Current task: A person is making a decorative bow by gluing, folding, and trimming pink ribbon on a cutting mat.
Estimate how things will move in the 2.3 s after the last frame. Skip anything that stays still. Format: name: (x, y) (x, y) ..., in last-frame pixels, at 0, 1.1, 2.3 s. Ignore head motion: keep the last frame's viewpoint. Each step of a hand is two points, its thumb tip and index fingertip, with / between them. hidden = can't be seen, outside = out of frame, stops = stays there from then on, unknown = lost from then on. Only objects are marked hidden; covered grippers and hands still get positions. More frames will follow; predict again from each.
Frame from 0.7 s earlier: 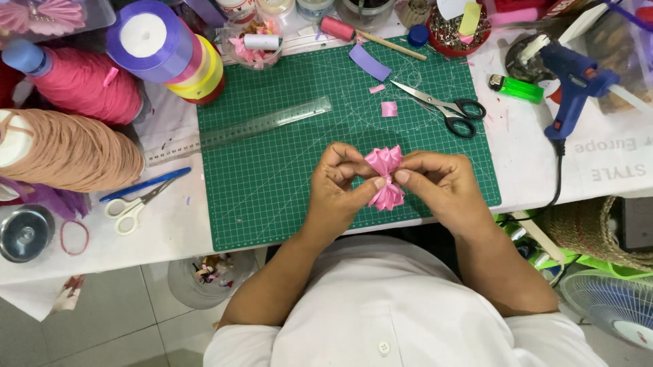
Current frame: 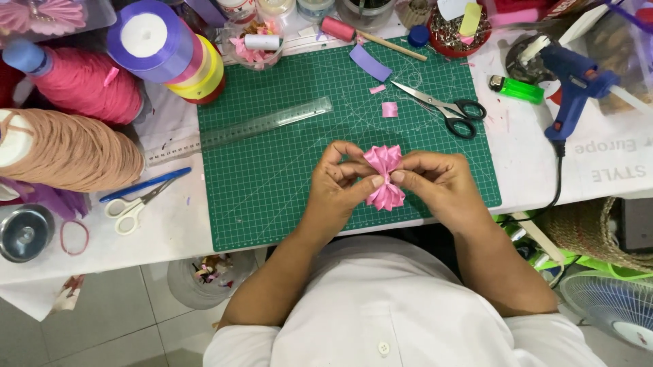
pink ribbon bow: (386, 178) (393, 161) (369, 78)
left hand: (386, 180)/(364, 156) (372, 167)/(353, 142) (360, 91)/(314, 35)
right hand: (392, 173)/(390, 177) (393, 168)/(396, 159) (372, 82)/(377, 54)

